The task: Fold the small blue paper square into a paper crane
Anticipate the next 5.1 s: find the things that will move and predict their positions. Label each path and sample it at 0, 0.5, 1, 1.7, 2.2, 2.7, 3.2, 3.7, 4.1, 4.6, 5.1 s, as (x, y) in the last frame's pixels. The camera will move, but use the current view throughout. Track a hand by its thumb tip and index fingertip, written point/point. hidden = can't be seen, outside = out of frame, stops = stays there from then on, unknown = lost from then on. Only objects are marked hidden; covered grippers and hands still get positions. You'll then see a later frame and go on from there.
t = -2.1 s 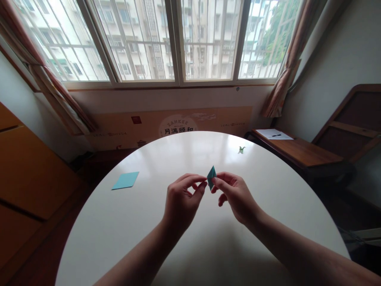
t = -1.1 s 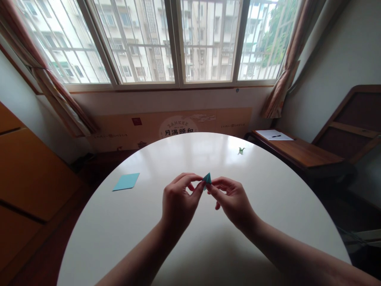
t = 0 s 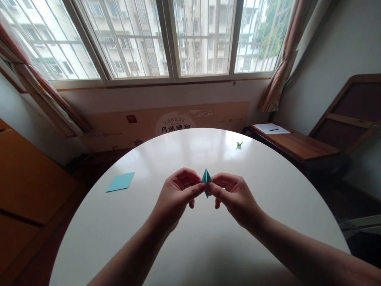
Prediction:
left hand: (208, 184)/(198, 183) (205, 182)/(205, 181) (207, 187)/(202, 183) (204, 183)/(194, 189) (208, 183)/(206, 183) (210, 185)/(209, 186) (208, 188)/(209, 194) (210, 185)/(208, 191) (204, 183)/(203, 188) (205, 182)/(205, 187) (204, 182)/(207, 181)
right hand: (204, 190)/(201, 189) (209, 179)/(203, 184) (207, 182)/(202, 186) (207, 183)/(201, 187) (206, 185)/(202, 187) (208, 182)/(205, 186) (208, 183)/(207, 188) (208, 181)/(207, 186) (202, 188)/(199, 193) (205, 185)/(203, 189) (205, 184)/(204, 181)

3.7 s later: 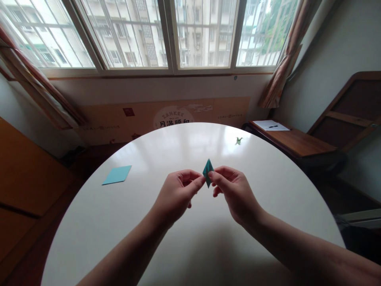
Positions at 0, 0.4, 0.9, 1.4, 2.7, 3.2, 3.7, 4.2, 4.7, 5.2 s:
partly folded blue paper crane: (208, 172) (201, 178) (205, 177) (206, 168) (205, 173) (207, 174) (208, 175) (206, 175) (209, 172) (206, 174)
left hand: (209, 179)/(206, 184) (203, 176)/(201, 182) (204, 175)/(203, 180) (203, 175)/(206, 175) (204, 175)/(205, 178) (209, 176)/(207, 181) (210, 176)/(208, 181) (208, 176)/(205, 181) (209, 176)/(207, 181) (204, 178)/(204, 184)
right hand: (207, 174)/(205, 179) (201, 181)/(197, 187) (203, 178)/(201, 182) (203, 177)/(202, 175) (202, 178)/(201, 177) (203, 180)/(207, 184) (204, 177)/(207, 185) (205, 176)/(201, 181) (208, 175)/(204, 176) (204, 181)/(201, 180)

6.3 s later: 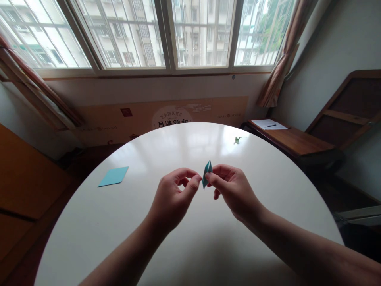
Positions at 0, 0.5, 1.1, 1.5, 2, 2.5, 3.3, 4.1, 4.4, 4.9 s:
partly folded blue paper crane: (207, 174) (206, 175) (204, 174) (198, 173) (197, 172) (197, 173) (198, 172) (202, 171) (202, 172) (196, 175)
left hand: (199, 178)/(201, 184) (205, 180)/(205, 186) (205, 177)/(203, 184) (199, 172)/(198, 174) (202, 173)/(199, 173) (203, 178)/(201, 178) (205, 177)/(204, 179) (202, 175)/(208, 175) (205, 177)/(207, 172) (201, 171)/(201, 175)
right hand: (204, 175)/(203, 180) (203, 177)/(202, 180) (201, 177)/(198, 179) (199, 176)/(194, 177) (200, 177)/(199, 176) (200, 178)/(198, 179) (202, 180)/(200, 176) (203, 179)/(203, 170) (203, 179)/(205, 168) (199, 182)/(197, 178)

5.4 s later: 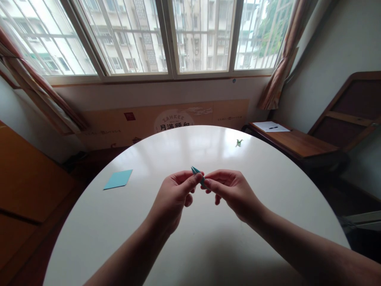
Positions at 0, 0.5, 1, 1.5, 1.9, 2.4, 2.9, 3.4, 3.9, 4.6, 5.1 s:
partly folded blue paper crane: (199, 176) (202, 183) (207, 178) (202, 184) (208, 184) (203, 182) (201, 178) (201, 178) (202, 177) stops
left hand: (207, 177)/(206, 180) (207, 178)/(205, 188) (206, 175)/(208, 180) (208, 184)/(207, 188) (209, 185)/(210, 189) (208, 182)/(205, 188) (203, 180)/(204, 187) (202, 180)/(202, 186) (202, 180)/(202, 185) (198, 178)/(200, 177) (196, 177)/(199, 177)
right hand: (203, 184)/(199, 182) (201, 190)/(207, 193) (208, 179)/(209, 187) (204, 184)/(206, 186) (209, 186)/(210, 188) (204, 185)/(205, 189) (201, 183)/(200, 185) (202, 180)/(201, 182) stops

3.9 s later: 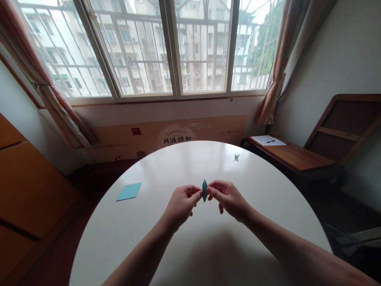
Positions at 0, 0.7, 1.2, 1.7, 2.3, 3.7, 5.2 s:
right hand: (205, 190)/(204, 193) (203, 199)/(203, 194) (204, 195)/(203, 193) (205, 194)/(205, 194) (205, 196)/(205, 194) stops

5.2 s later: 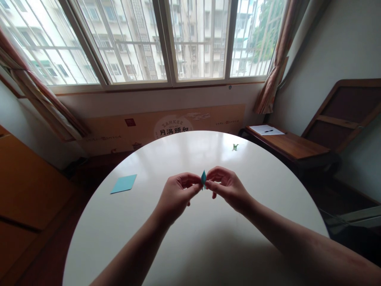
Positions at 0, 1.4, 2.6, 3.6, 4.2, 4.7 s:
left hand: (205, 185)/(206, 183) (209, 186)/(207, 184) (205, 181)/(201, 179) (203, 179)/(199, 174) (200, 182)/(204, 181) (202, 181)/(203, 178)

